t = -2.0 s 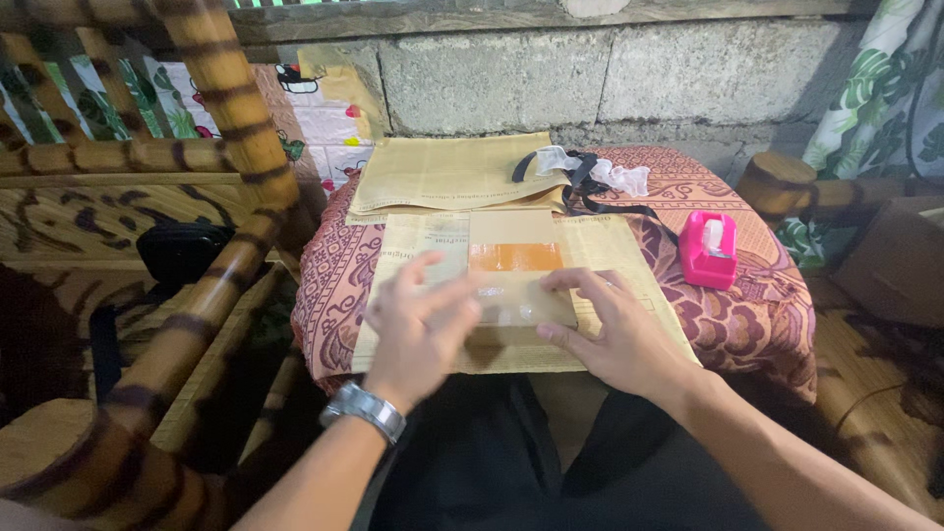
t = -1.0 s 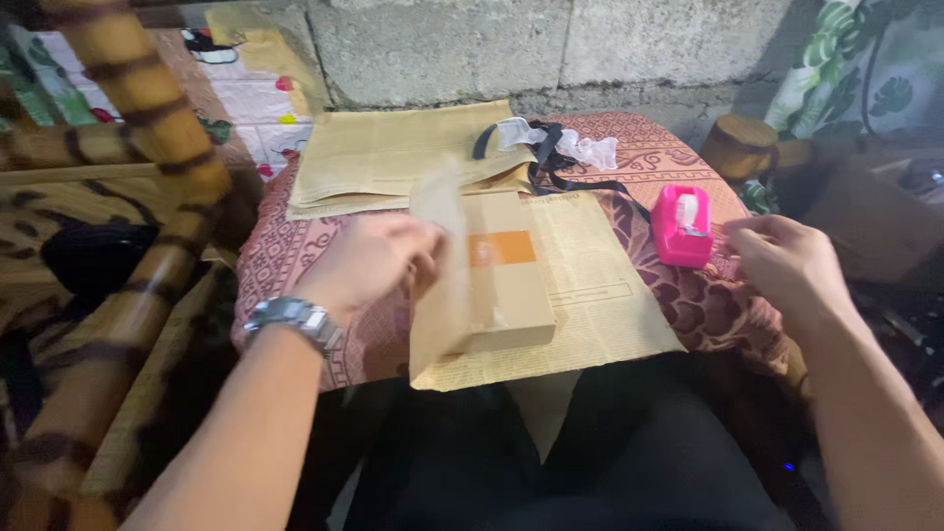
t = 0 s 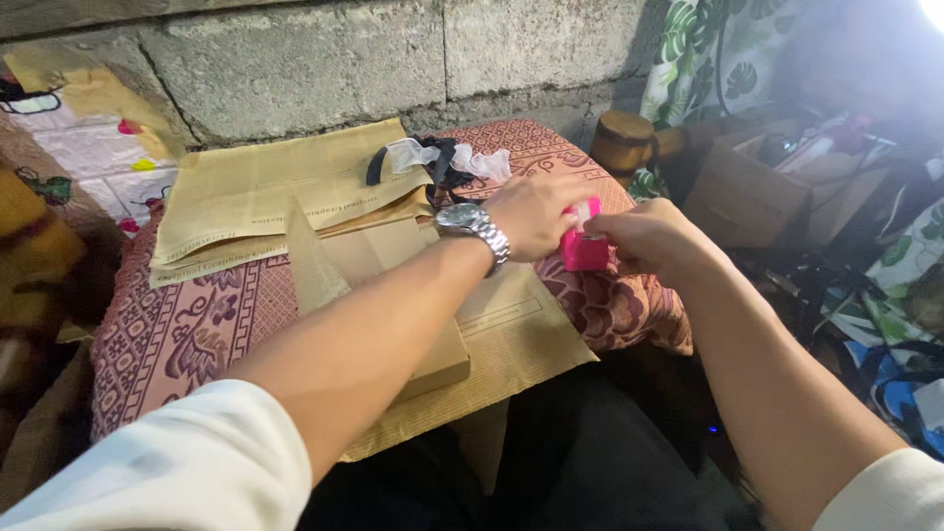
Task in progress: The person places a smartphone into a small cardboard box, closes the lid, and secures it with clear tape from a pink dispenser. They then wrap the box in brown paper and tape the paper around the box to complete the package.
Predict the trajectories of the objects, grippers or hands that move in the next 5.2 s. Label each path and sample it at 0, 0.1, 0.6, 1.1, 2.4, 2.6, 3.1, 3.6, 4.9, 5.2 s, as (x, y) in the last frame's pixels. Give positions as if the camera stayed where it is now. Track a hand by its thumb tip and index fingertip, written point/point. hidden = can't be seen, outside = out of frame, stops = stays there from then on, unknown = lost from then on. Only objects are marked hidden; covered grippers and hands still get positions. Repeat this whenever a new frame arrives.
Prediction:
brown printed wrapping paper sheet: (501, 332) (501, 332) (501, 332) (501, 332) (501, 332) (501, 332) (501, 332) (501, 332) (362, 372) (363, 369)
strip of clear tape: hidden hidden hidden hidden (588, 267) (592, 267) (564, 244) (373, 287) (374, 276) (385, 275)
left hand: (576, 219)/(597, 192) (581, 222)/(597, 197) (582, 206)/(588, 211) (587, 204)/(584, 198) (582, 210)/(577, 207) (587, 207)/(581, 204) (549, 182)/(545, 202) (373, 268)/(369, 287) (327, 248)/(356, 253) (349, 249)/(369, 262)
right hand: (591, 222)/(606, 240) (595, 215)/(604, 235) (597, 212)/(598, 231) (607, 219)/(600, 234) (584, 270)/(591, 282) (590, 277)/(589, 298) (570, 252)/(567, 256) (374, 296)/(388, 304) (407, 290)/(418, 271) (405, 352)/(457, 304)

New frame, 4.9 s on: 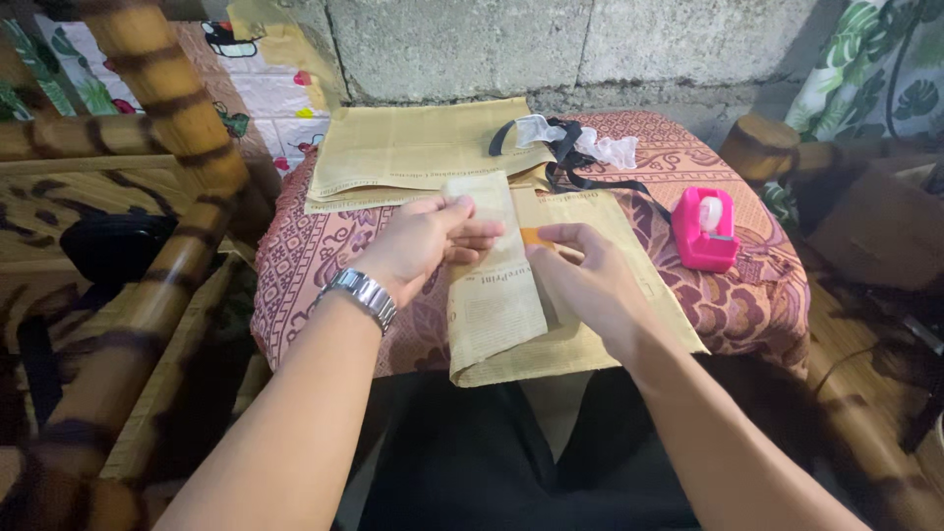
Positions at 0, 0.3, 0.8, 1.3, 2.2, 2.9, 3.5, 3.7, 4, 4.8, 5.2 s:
brown printed wrapping paper sheet: (499, 302) (501, 298) (514, 302) (515, 314) (524, 306) (518, 311) (522, 325) (524, 326) (520, 326) stops
strip of clear tape: (499, 233) (509, 234) (526, 244) (526, 275) (550, 265) (535, 269) (536, 275) (535, 276) (533, 279) (536, 283) (532, 274)
left hand: (466, 199)/(485, 211) (484, 203)/(496, 221) (508, 231)/(513, 237) (493, 269)/(511, 247) (507, 282)/(541, 265) (496, 271)/(526, 253) (537, 297)/(527, 259) (544, 297)/(528, 261) (539, 305)/(515, 250) (528, 308)/(506, 234) (527, 304)/(513, 233)
right hand: (533, 248)/(540, 236) (524, 302)/(572, 273) (542, 303)/(550, 274) (532, 308)/(532, 278) (559, 272)/(553, 275) (542, 292)/(542, 290) (542, 299)/(552, 293) (548, 300)/(555, 292) (551, 300)/(574, 290) (544, 297)/(574, 283) (554, 296)/(562, 277)

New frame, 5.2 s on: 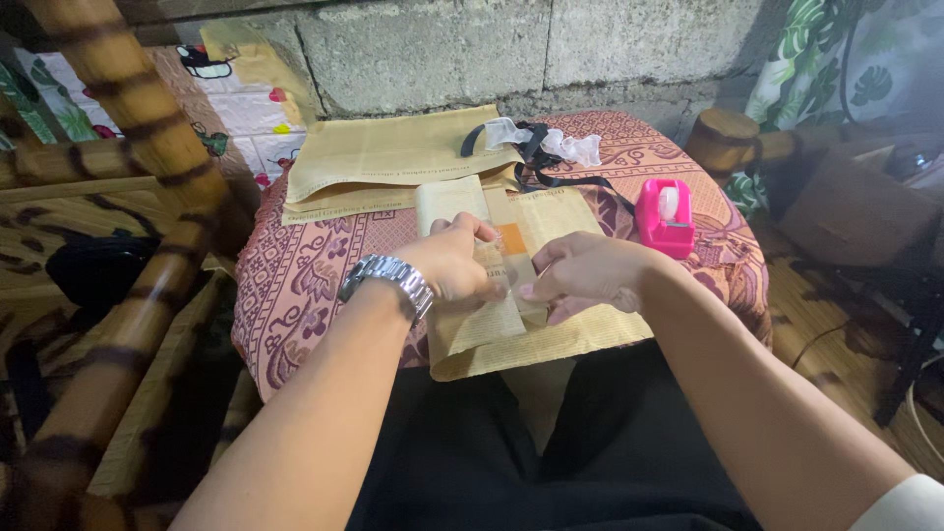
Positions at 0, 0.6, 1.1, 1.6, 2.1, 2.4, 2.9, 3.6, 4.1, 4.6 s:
brown printed wrapping paper sheet: (490, 314) (490, 285) (489, 231) stops
left hand: (501, 301)/(485, 234) (476, 238)/(477, 226) (458, 171)/(475, 163) (597, 185)/(620, 180) (610, 217)/(635, 195) (574, 221)/(599, 196) (559, 230)/(586, 204) (578, 254)/(602, 228) (645, 241)/(677, 183) (650, 246)/(691, 188)
right hand: (526, 291)/(536, 274) (703, 202)/(704, 212) (671, 206)/(706, 231) (679, 186)/(699, 217) (656, 213)/(693, 221) (662, 202)/(682, 199) (669, 191)/(677, 182) (677, 204)/(680, 206) (682, 204)/(685, 205) (682, 212)/(692, 209)

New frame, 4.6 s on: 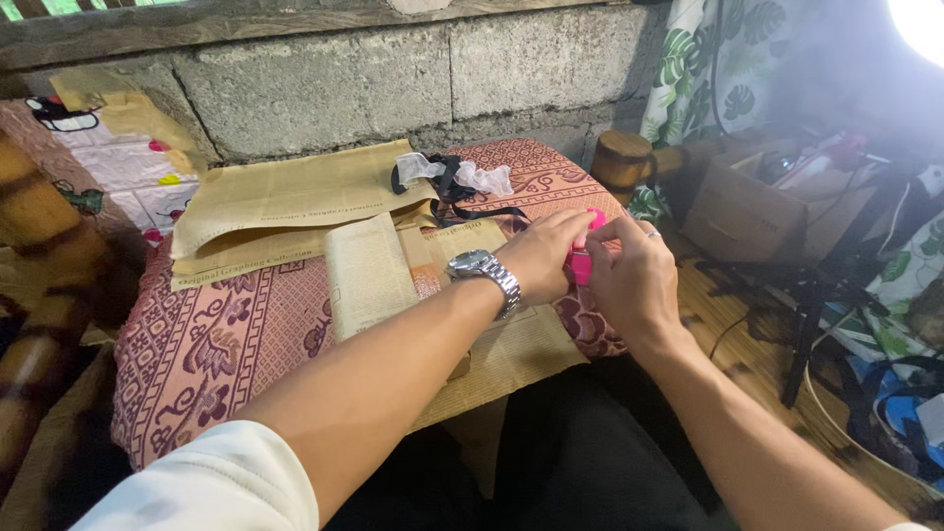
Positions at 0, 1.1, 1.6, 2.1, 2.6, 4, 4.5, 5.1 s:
left hand: (568, 274)/(597, 217) (576, 275)/(591, 224) (570, 259)/(594, 221) (594, 269)/(570, 266) (588, 265)/(569, 278) (591, 278)/(566, 281) (524, 183)/(524, 204) (554, 225)/(560, 183)
right hand: (591, 241)/(600, 237) (574, 281)/(583, 277) (584, 289)/(595, 287) (580, 293)/(591, 288) (594, 233)/(601, 245) (576, 208)/(584, 217) (622, 207)/(615, 203) (623, 233)/(582, 213)

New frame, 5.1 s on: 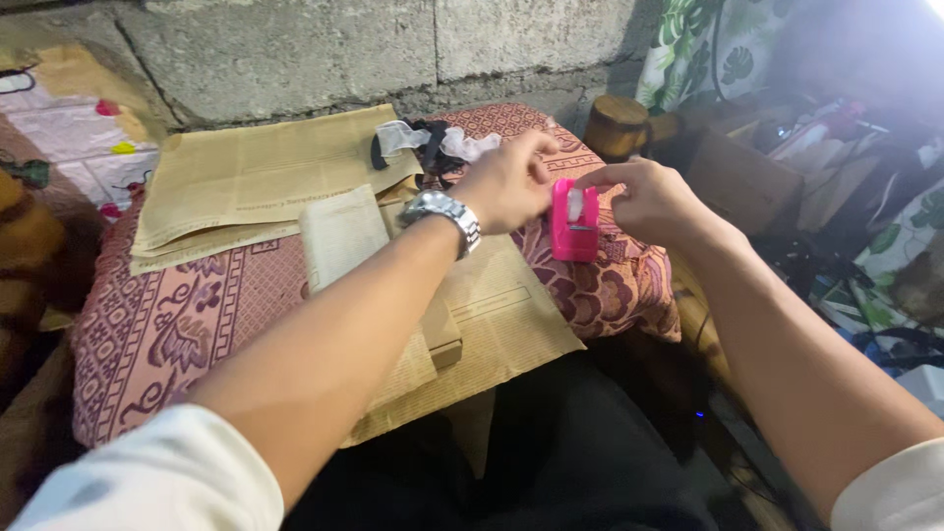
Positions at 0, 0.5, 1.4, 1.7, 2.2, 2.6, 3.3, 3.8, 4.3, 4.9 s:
left hand: (550, 196)/(555, 150) (574, 218)/(599, 146) (578, 187)/(592, 150) (580, 181)/(587, 150) (578, 165)/(580, 132) (582, 171)/(586, 137) (569, 132)/(569, 100) (580, 204)/(580, 169) (582, 229)/(595, 201) (576, 294)/(590, 243)
right hand: (622, 204)/(579, 183) (624, 209)/(585, 188) (583, 215)/(584, 191) (579, 213)/(582, 195) (574, 214)/(579, 196) (578, 210)/(586, 185) (577, 226)/(580, 192) (599, 206)/(588, 186) (595, 188)/(586, 188) (580, 197)/(583, 189)

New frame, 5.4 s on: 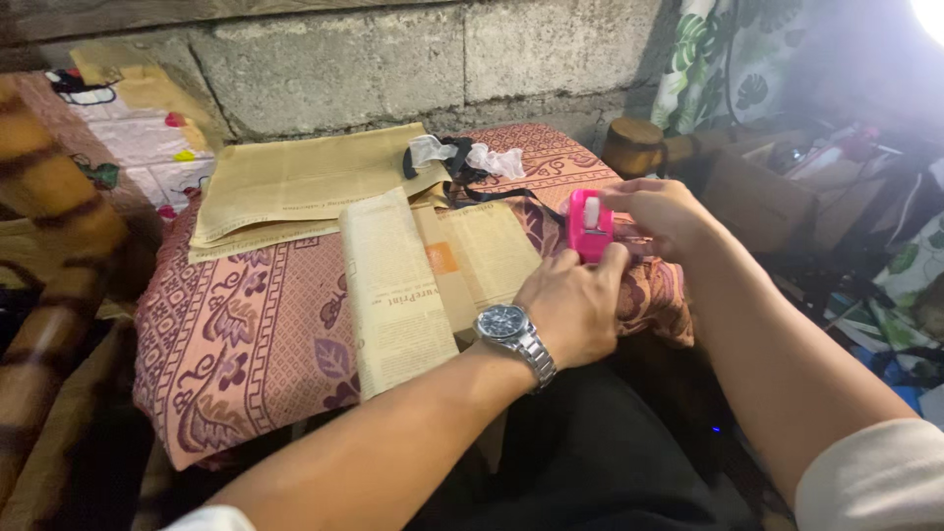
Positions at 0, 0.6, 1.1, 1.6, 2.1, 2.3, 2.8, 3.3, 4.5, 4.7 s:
pink tape dispenser: (590, 224) (579, 216) (565, 205) stops
strip of clear tape: (597, 248) (441, 217) (420, 235) (413, 207) (415, 181) (418, 180) (430, 198) (437, 202) (436, 211) (438, 210)
left hand: (603, 301)/(609, 253) (433, 228)/(438, 243) (412, 250)/(420, 261) (401, 219)/(405, 232) (411, 189)/(410, 201) (414, 189)/(408, 203) (432, 197)/(420, 210) (434, 199)/(412, 207) (423, 211)/(392, 193) (423, 205)/(392, 187)
right hand: (616, 196)/(609, 187) (456, 201)/(452, 218) (417, 216)/(424, 233) (430, 191)/(432, 200) (423, 173)/(436, 188) (428, 174)/(436, 186) (427, 207)/(431, 208) (420, 233)/(447, 197) (433, 234)/(443, 227) (435, 235)/(443, 232)

